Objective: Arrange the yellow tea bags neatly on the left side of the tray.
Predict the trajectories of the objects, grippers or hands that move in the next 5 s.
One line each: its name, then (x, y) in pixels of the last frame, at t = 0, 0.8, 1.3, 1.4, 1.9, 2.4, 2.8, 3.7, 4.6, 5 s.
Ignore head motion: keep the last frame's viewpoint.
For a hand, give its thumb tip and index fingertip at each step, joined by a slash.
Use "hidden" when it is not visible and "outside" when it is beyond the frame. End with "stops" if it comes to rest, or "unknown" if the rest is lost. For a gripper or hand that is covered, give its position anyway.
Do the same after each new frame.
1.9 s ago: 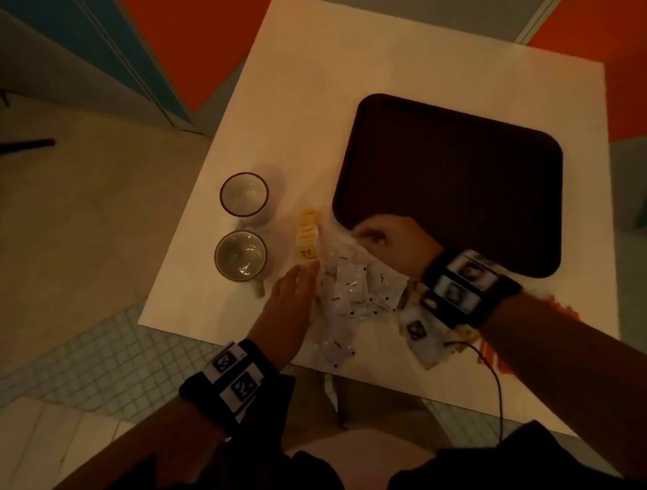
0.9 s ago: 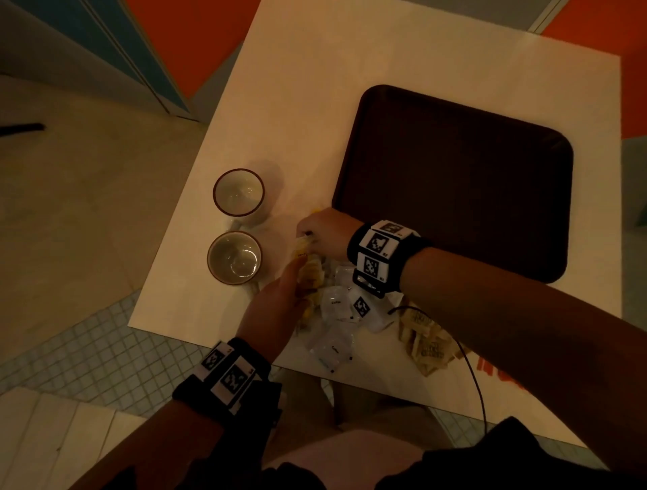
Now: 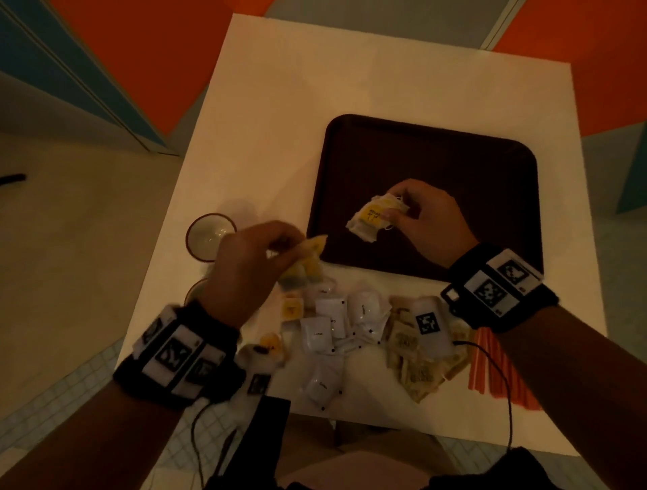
bunch of yellow tea bags: (374, 216) (342, 161) stops
small bunch of yellow tea bags: (306, 260) (354, 123) (356, 121) (356, 121) (356, 122) (343, 124) stops
left hand: (308, 251)/(308, 243) (359, 113)/(354, 110) (326, 170)/(326, 150) (328, 164)/(326, 147) (334, 136)/(334, 130) (331, 134)/(329, 136) (331, 134)/(330, 134) (320, 130)/(329, 125) (331, 148)/(333, 132) (329, 149)/(328, 131)
right hand: (384, 210)/(383, 198) (347, 152)/(339, 147) (360, 162)/(363, 145) (359, 165)/(359, 148) (365, 132)/(371, 124) (348, 132)/(357, 117) (356, 128)/(361, 111) (369, 136)/(361, 125) (351, 153)/(349, 133) (354, 134)/(351, 119)

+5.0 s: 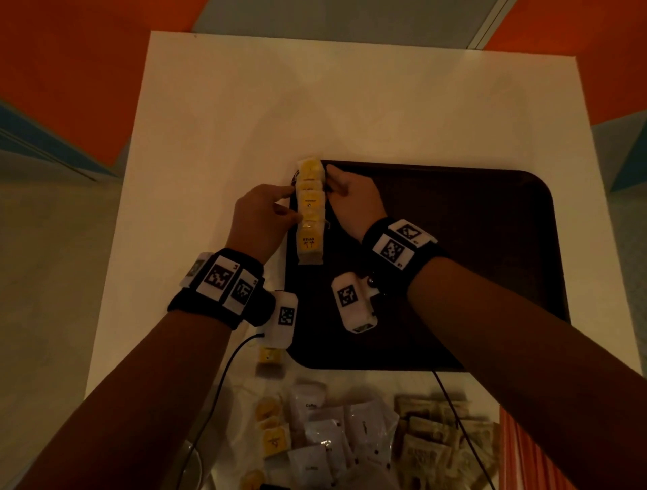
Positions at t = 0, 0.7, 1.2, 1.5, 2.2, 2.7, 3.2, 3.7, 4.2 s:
bunch of yellow tea bags: (273, 425) (273, 425) (273, 425) (273, 393) (273, 415) (285, 400) (299, 390) (325, 331) (340, 274)
left hand: (297, 212)/(293, 186) (298, 252)/(290, 234) (260, 453)/(268, 436) outside/(266, 461) outside/(276, 483) outside/(277, 464) (273, 462)/(274, 431) (274, 431)/(270, 431) (319, 294)/(314, 270)
right hand: (326, 189)/(321, 166) (330, 245)/(329, 220) (304, 419)/(288, 397) (271, 433)/(261, 386) (270, 460)/(270, 452) (275, 438)/(265, 416) (283, 418)/(275, 398) (314, 348)/(305, 312) (341, 279)/(334, 257)

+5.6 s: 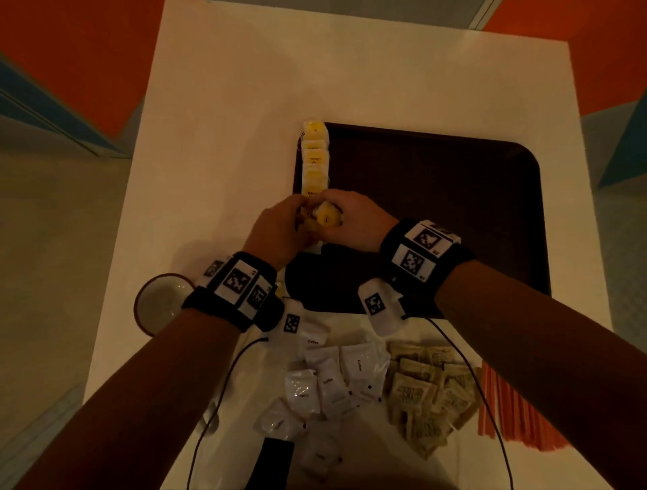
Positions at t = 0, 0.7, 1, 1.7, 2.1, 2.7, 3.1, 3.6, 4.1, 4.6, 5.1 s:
bunch of yellow tea bags: (326, 214) (320, 255) (310, 251) (308, 246) stops
yellow tea bag: (281, 290) (281, 290) (281, 290) (281, 290) (279, 294) (313, 274) (306, 265) (308, 261) stops
left hand: (314, 234)/(312, 206) (305, 225)/(303, 213) (297, 225)/(298, 208) (279, 229)/(280, 217) (277, 300)/(269, 273) (307, 266)/(310, 259) (297, 255)/(293, 232) (302, 245)/(296, 224) (302, 196)/(301, 176) (303, 185)/(306, 165) (308, 166)/(299, 143)
right hand: (305, 227)/(307, 205) (321, 254)/(323, 255) (321, 255)/(329, 241) (330, 232)/(329, 202) (343, 231)/(335, 204) (344, 258)/(329, 241) (318, 280)/(318, 261) (331, 263)/(323, 254) (327, 209)/(317, 187) (337, 188)/(326, 163) (334, 162)/(333, 134)

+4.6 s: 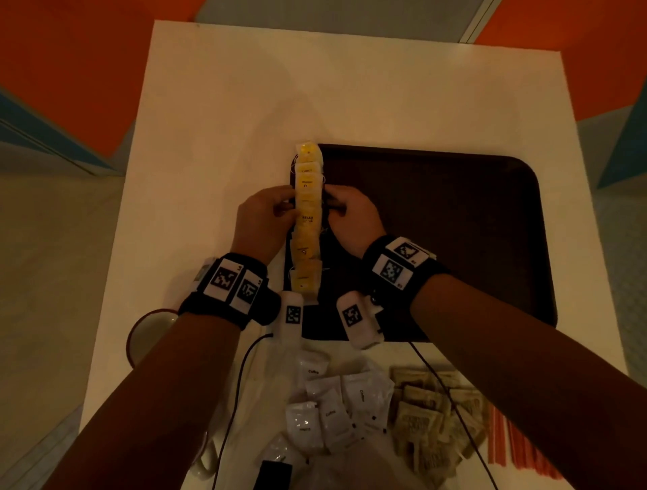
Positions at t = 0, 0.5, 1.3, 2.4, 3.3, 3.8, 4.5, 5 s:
left hand: (299, 210)/(301, 190) (303, 191)/(294, 168) (302, 176)/(295, 154) (300, 194)/(294, 188) (304, 244)/(294, 224) (301, 238)/(293, 218) (298, 282)/(294, 275) (302, 261)/(295, 258)
right hand: (333, 211)/(322, 186) (329, 184)/(327, 156) (336, 177)/(330, 151) (319, 204)/(321, 196) (312, 231)/(315, 221) (310, 224)/(313, 224) (307, 263)/(313, 264) (317, 273)/(321, 268)

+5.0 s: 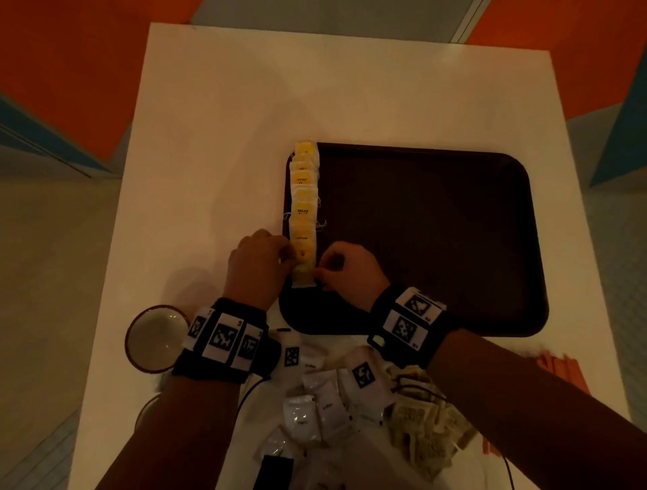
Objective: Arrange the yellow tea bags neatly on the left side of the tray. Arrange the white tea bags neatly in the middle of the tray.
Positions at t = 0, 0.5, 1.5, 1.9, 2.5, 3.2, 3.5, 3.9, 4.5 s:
bunch of white tea bags: (326, 398) (326, 398) (326, 398) (326, 398) (334, 399) (311, 375) (348, 348) (346, 352) (327, 345)
white tea bag: (362, 386) (362, 386) (362, 386) (362, 386) (355, 388) (368, 333) (366, 327) (362, 328) (383, 353)
left hand: (297, 256)/(291, 254) (290, 262)/(283, 250) (281, 223)/(278, 198) (275, 234)/(285, 212) (345, 429)/(337, 383) (328, 384)/(321, 353) (357, 361)/(344, 344) (352, 368)/(359, 353) (331, 359)/(330, 342)
right hand: (313, 269)/(316, 263) (322, 256)/(319, 243) (313, 187)/(319, 165) (327, 184)/(332, 159) (356, 413)/(342, 355) (358, 350)/(354, 319) (350, 346)/(349, 313) (356, 340)/(357, 327) (384, 344)/(371, 345)

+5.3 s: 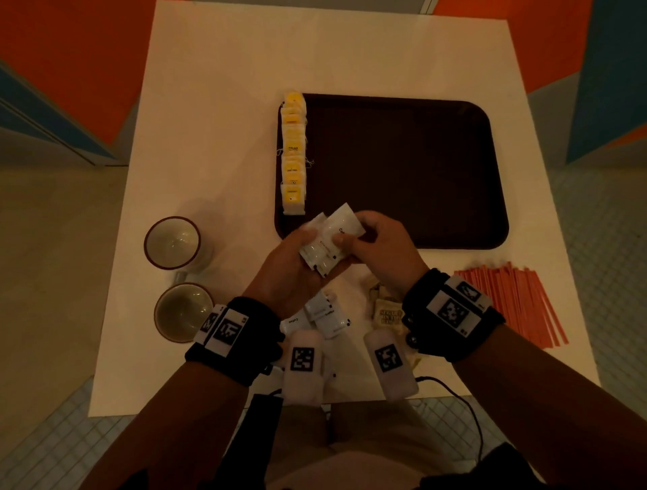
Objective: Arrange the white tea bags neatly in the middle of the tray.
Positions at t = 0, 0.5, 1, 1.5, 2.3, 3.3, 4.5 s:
bunch of white tea bags: (321, 248) (318, 242) (319, 236) (323, 250) (313, 259) (310, 283) (293, 295)
white tea bag: (345, 223) (333, 221) (348, 224) (332, 227) hidden hidden hidden
left hand: (316, 230)/(337, 219) (286, 203)/(327, 202) (299, 204)/(331, 200) (314, 209)/(352, 221) (310, 211)/(332, 215) (288, 283)/(289, 277) (302, 248)/(313, 252)
right hand: (335, 233)/(335, 223) (319, 229)/(321, 212) (336, 231)/(336, 217) (324, 230)/(320, 218) (299, 275)/(297, 224) (307, 292)/(305, 278) (284, 304)/(271, 252)

